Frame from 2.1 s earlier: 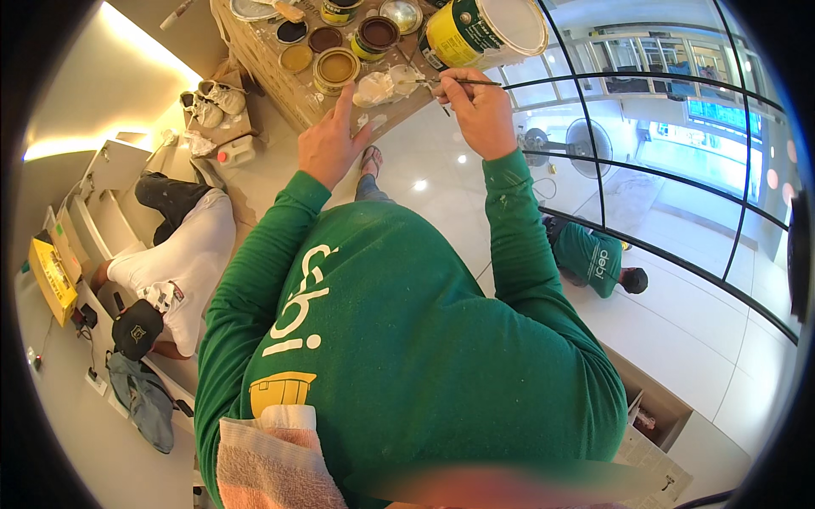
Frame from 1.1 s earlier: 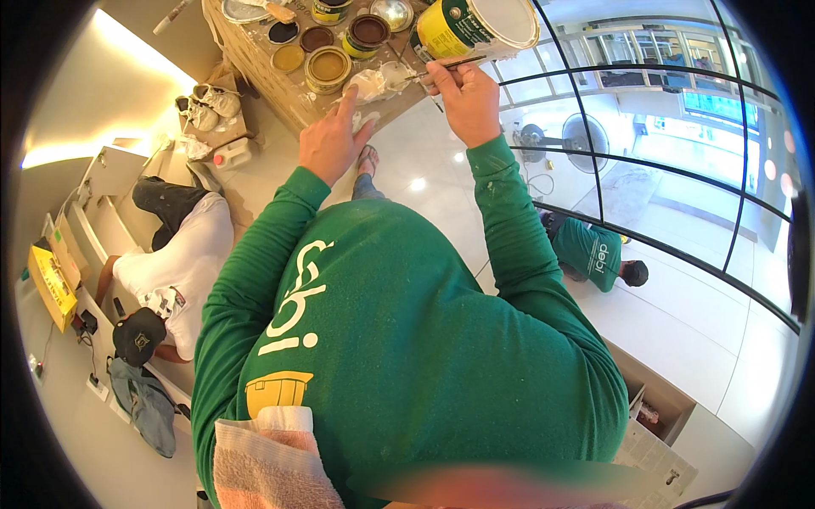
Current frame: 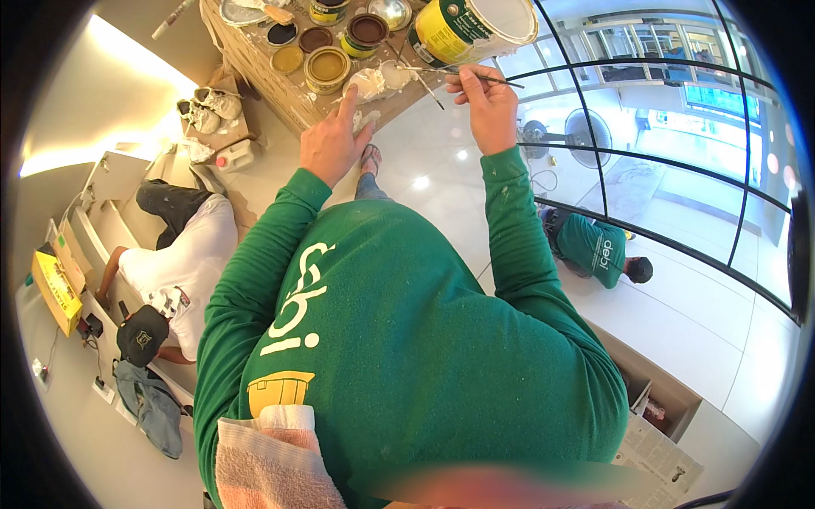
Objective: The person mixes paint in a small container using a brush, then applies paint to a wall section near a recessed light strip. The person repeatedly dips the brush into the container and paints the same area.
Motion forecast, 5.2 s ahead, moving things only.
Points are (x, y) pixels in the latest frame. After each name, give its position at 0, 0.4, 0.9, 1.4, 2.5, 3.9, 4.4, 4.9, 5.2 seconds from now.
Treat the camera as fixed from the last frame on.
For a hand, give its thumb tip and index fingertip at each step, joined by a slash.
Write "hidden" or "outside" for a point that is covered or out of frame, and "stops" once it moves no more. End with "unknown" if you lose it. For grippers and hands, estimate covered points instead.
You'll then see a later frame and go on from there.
thin dark-handled paintbrush: (469, 75) (471, 87) (435, 104) outside hidden outside stops
left hand: (370, 127)/(352, 86) (369, 126)/(351, 85) (344, 145)/(339, 114) (264, 164)/(255, 144) (132, 187)/(129, 178) (131, 138)/(127, 133) (132, 134)/(128, 129) stops
right hand: (466, 73)/(460, 71) (467, 86)/(462, 80) (452, 110)/(446, 108) outside outside outside outside stops

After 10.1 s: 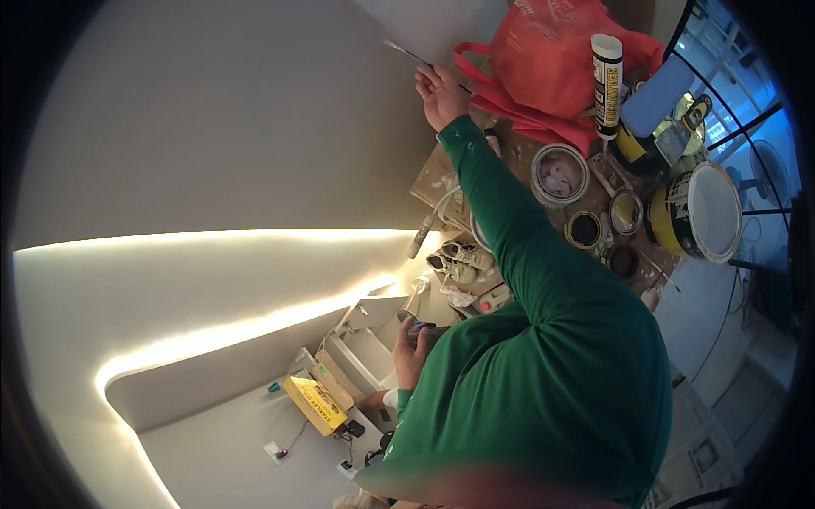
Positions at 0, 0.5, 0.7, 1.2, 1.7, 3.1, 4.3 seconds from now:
thin dark-handled paintbrush: (429, 66) (396, 112) (375, 167) (702, 271) (697, 278) (695, 291) (613, 347)
left hand: (425, 330)/(413, 320) (432, 326)/(419, 312) (448, 326)/(435, 309) (508, 351)/(501, 328) (520, 359)/(513, 336) (532, 357)/(526, 333) (518, 362)/(510, 339)
right hand: (437, 68)/(432, 67) (413, 110)/(406, 110) (390, 166)/(378, 164) (706, 275)/(701, 257) (685, 283)/(687, 273) (688, 293)/(687, 285) (593, 344)/(589, 325)

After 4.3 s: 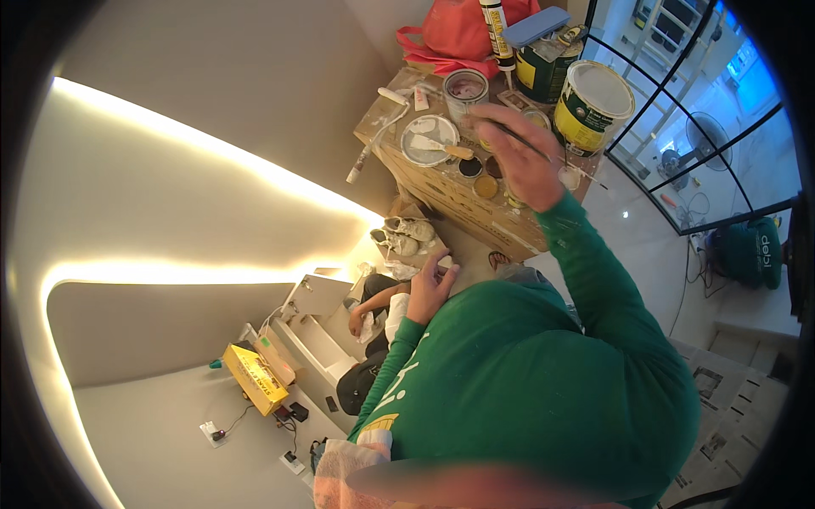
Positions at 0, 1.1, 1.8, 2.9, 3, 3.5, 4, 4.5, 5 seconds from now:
thin dark-handled paintbrush: (512, 135) (377, 47) (368, 39) stops
left hand: (455, 269)/(444, 252) (364, 266)/(353, 266) (364, 258)/(353, 258) (365, 255)/(353, 252) (365, 255)/(353, 251) (364, 257)/(353, 252) (365, 252)/(354, 248) stops
right hand: (491, 130)/(480, 113) (379, 51)/(380, 49) (370, 42)/(372, 42) stops

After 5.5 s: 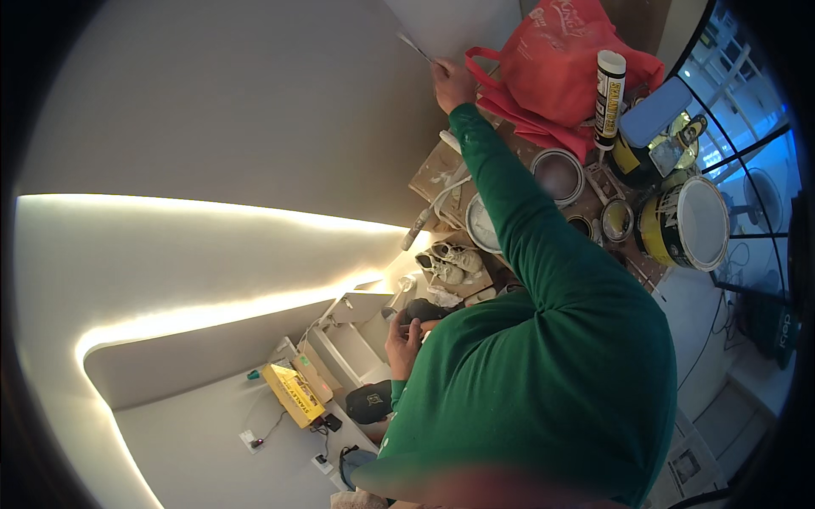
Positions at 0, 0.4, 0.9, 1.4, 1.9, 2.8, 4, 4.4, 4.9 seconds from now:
thin dark-handled paintbrush: (430, 60) (432, 60) (433, 56) (435, 56) (437, 64) (439, 74) (611, 362) (730, 340) (785, 281)
white sealant tube: (609, 102) (609, 102) (609, 102) (609, 102) (609, 102) (609, 102) (609, 102) (609, 102) (588, 93)
left hand: (417, 320)/(404, 312) (417, 320)/(404, 310) (419, 321)/(406, 312) (420, 320)/(407, 311) (421, 319)/(407, 310) (419, 319)/(405, 310) (518, 358)/(515, 337) (552, 349)/(549, 330) (602, 71)/(550, 55)
right hand: (434, 65)/(438, 63) (434, 65)/(437, 63) (436, 61)/(439, 60) (437, 61)/(439, 60) (438, 69)/(442, 67) (442, 79)/(443, 79) (614, 370)/(605, 353) (726, 343)/(728, 325) (787, 284)/(784, 272)

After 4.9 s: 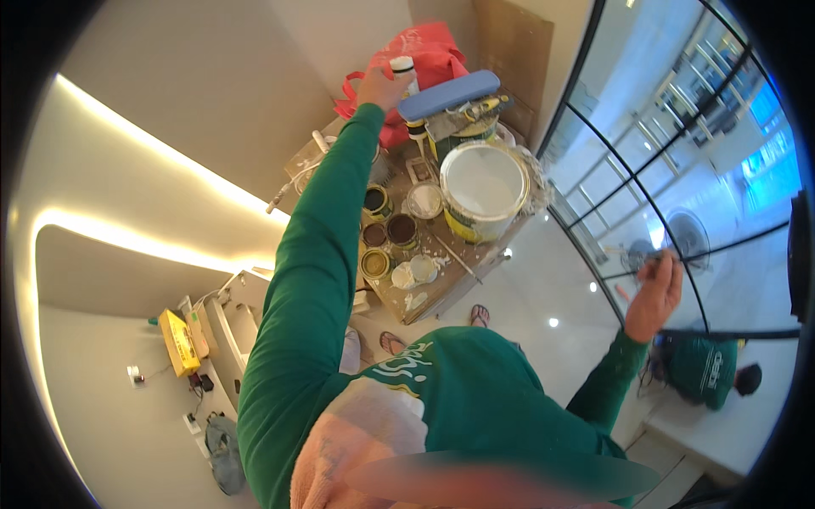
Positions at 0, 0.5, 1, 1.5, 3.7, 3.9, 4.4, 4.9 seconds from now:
thin dark-handled paintbrush: (662, 258) (678, 258) (670, 239) (616, 233) (611, 290) (608, 291) (603, 282) (601, 285)
white sealant tube: (409, 97) (386, 80) (213, 69) (234, 332) (556, 292) stops
left hand: (413, 76)/(383, 71) (392, 62)/(372, 64) (183, 26)/(174, 38) (219, 314)/(207, 282) (587, 307)/(576, 284) stops
right hand: (665, 260)/(657, 249) (684, 259)/(679, 251) (676, 240)/(671, 232) (640, 230)/(633, 221) (609, 297)/(605, 291) (606, 296)/(601, 289) (604, 291)/(598, 286) (601, 287)/(596, 282)

